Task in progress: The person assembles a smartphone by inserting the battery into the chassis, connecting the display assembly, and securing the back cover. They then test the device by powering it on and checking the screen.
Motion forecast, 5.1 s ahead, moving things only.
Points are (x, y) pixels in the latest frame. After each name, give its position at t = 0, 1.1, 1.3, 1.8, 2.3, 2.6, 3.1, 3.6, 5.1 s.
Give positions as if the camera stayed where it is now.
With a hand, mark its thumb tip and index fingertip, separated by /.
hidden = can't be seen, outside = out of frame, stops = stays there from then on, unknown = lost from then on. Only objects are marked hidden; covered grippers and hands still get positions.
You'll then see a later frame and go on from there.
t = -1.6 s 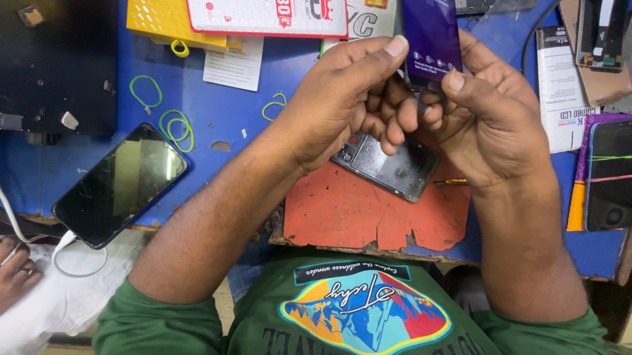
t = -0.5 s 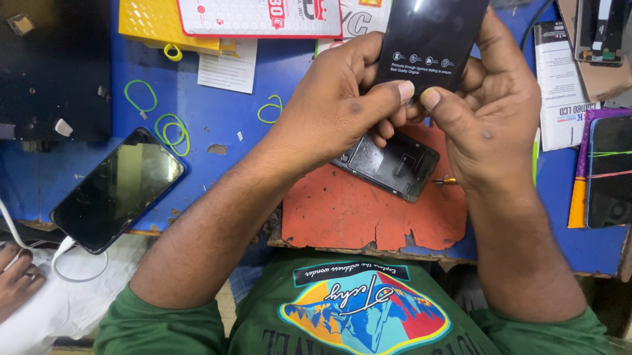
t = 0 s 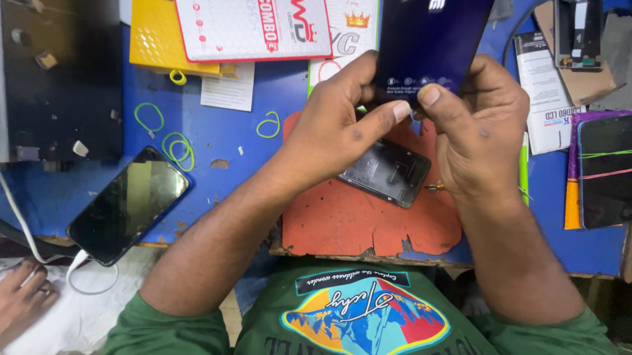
smartphone with WD-printed screen film: (433, 35) (462, 112) (461, 114) (455, 123) (462, 119) (456, 85) (371, 80) (353, 61) (355, 93)
left hand: (405, 107)/(404, 76) (429, 135)/(422, 121) (432, 136)/(421, 124) (429, 141)/(417, 136) (420, 134)/(425, 112) (417, 85)/(403, 13) (389, 74)/(404, 22) (371, 60)/outside (381, 66)/(386, 38)
right hand: (430, 90)/(439, 78) (490, 107)/(479, 83) (495, 100)/(477, 87) (494, 94)/(472, 92) (474, 124)/(489, 89) (472, 101)/(503, 83) (391, 144)/(372, 131) (414, 158)/(426, 125) (382, 138)/(385, 131)

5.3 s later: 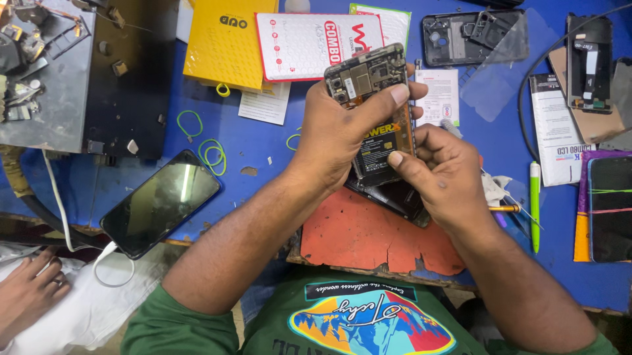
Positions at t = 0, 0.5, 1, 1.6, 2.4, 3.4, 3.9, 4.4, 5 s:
smartphone with WD-printed screen film: (373, 114) (295, 64) (288, 65) (357, 82) (385, 105) (411, 90) (408, 113) (428, 143) (440, 138)
black phone back cover: (391, 197) (387, 179) (394, 169) (521, 63) (389, 104) hidden hidden hidden hidden
left hand: (399, 93)/(404, 71) (291, 19)/(296, 15) (279, 17)/(284, 13) (263, 34)/outside (385, 85)/(369, 29) (395, 86)/(369, 12) (396, 103)/(403, 70) (395, 137)/(433, 118) (428, 141)/(435, 93)
right hand: (395, 157)/(398, 152) (394, 208)/(407, 144) (399, 190)/(395, 159) (579, 82)/(507, 59) (381, 162)/(388, 109) (423, 129)/(421, 98) (413, 143)/(416, 112) (441, 150)/(458, 129) (442, 145)/(463, 123)

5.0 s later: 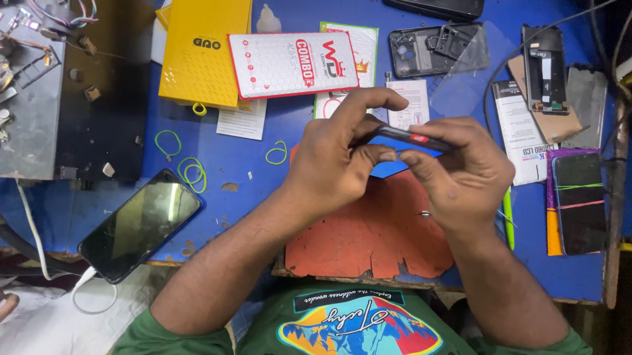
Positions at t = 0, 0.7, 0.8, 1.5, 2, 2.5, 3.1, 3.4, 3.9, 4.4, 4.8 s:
smartphone with WD-printed screen film: (405, 148) (397, 132) (395, 136) (378, 121) (400, 159) (393, 151) (395, 155) (395, 155) (406, 172) (395, 171) (419, 141)
left hand: (394, 152)/(396, 107) (355, 139)/(366, 129) (353, 146)/(366, 135) (359, 111)/(358, 93) (362, 156)/(387, 138) (397, 154)/(397, 131) (395, 158)/(401, 142) (396, 161)/(403, 140) (374, 163)/(408, 146) (375, 165)/(409, 148) (397, 160)/(394, 136)
right hand: (407, 154)/(424, 134) (411, 139)/(438, 114) (406, 147)/(424, 126) (401, 137)/(412, 121) (398, 168)/(415, 151) (412, 157)/(426, 144) (412, 163)/(425, 150) (412, 163)/(426, 152) (397, 186)/(422, 160) (392, 186)/(415, 170) (477, 142)/(478, 131)

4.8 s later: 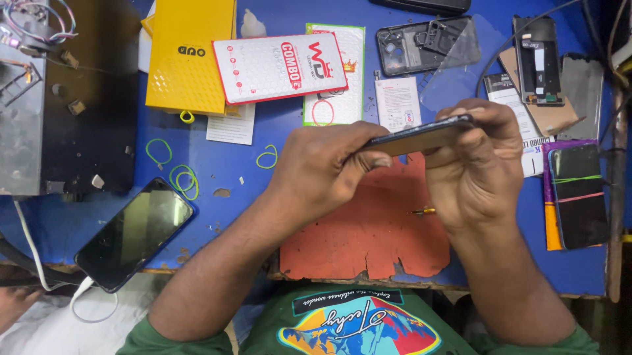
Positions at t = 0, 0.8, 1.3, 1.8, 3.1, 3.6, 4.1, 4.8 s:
smartphone with WD-printed screen film: (410, 138) (391, 145) (377, 120) (357, 138) (368, 141) (366, 146) (362, 140) (377, 137)
left hand: (388, 158)/(385, 134) (377, 160)/(369, 141) (355, 110)/(357, 84) (351, 128)/(357, 100) (353, 124)/(356, 106) (359, 128)/(364, 108) (357, 118)/(357, 78) (367, 127)/(372, 102)
right hand: (468, 138)/(471, 125) (417, 154)/(425, 139) (422, 131)/(432, 109) (378, 160)/(380, 136) (385, 157)/(398, 126) (377, 163)/(387, 121) (378, 164)/(403, 94) (390, 154)/(417, 100)

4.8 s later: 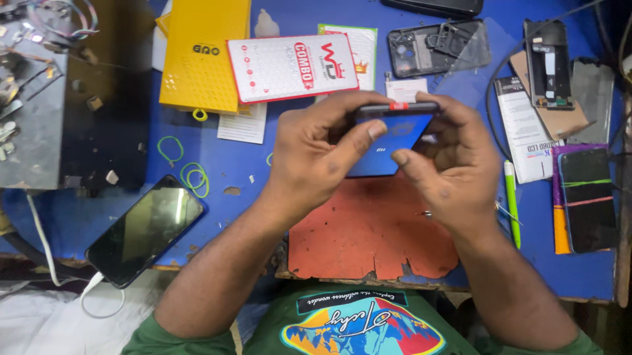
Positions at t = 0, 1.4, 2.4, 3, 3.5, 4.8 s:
smartphone with WD-printed screen film: (387, 138) (399, 170) (390, 181) (363, 124) (365, 116) (334, 95)
left hand: (378, 128)/(383, 103) (402, 154)/(405, 129) (393, 142)/(400, 127) (338, 87)/(341, 72) (311, 89)/(383, 83) (281, 67)/(358, 63)
right hand: (400, 155)/(427, 101) (426, 150)/(430, 141) (419, 138)/(418, 127) (375, 161)/(372, 129) (376, 160)/(375, 131) (400, 144)/(402, 135)

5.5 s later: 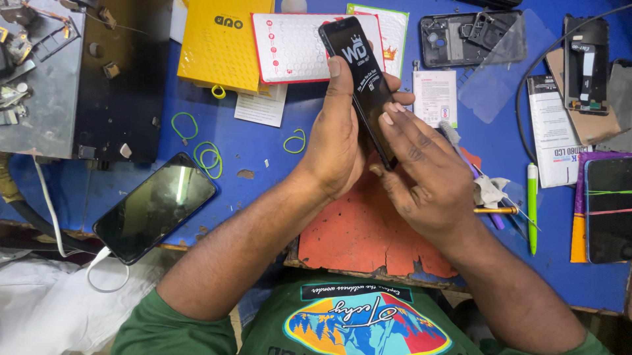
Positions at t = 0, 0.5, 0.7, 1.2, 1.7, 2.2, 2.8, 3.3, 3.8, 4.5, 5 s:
smartphone with WD-printed screen film: (363, 87) (369, 86) (373, 86) (371, 82) (384, 81) (376, 82) (352, 44) (402, 78) (420, 74) (416, 71) (424, 81)
left hand: (325, 65)/(394, 83) (323, 64)/(402, 76) (318, 64)/(398, 46) (315, 52)/(410, 70) (327, 55)/(408, 78) (321, 53)/(400, 76) (290, 9)/(388, 45) (355, 33)/(443, 70) (369, 38)/(449, 85) (371, 35)/(449, 72) (381, 43)/(454, 88)
right hand: (378, 166)/(383, 117) (378, 163)/(384, 120) (375, 163)/(377, 123) (364, 168)/(360, 131) (370, 165)/(368, 129) (386, 166)/(385, 152) (524, 74)/(525, 57) (489, 71)/(486, 59) (494, 81)/(489, 74) (507, 87)/(506, 76) (506, 85)/(501, 82)

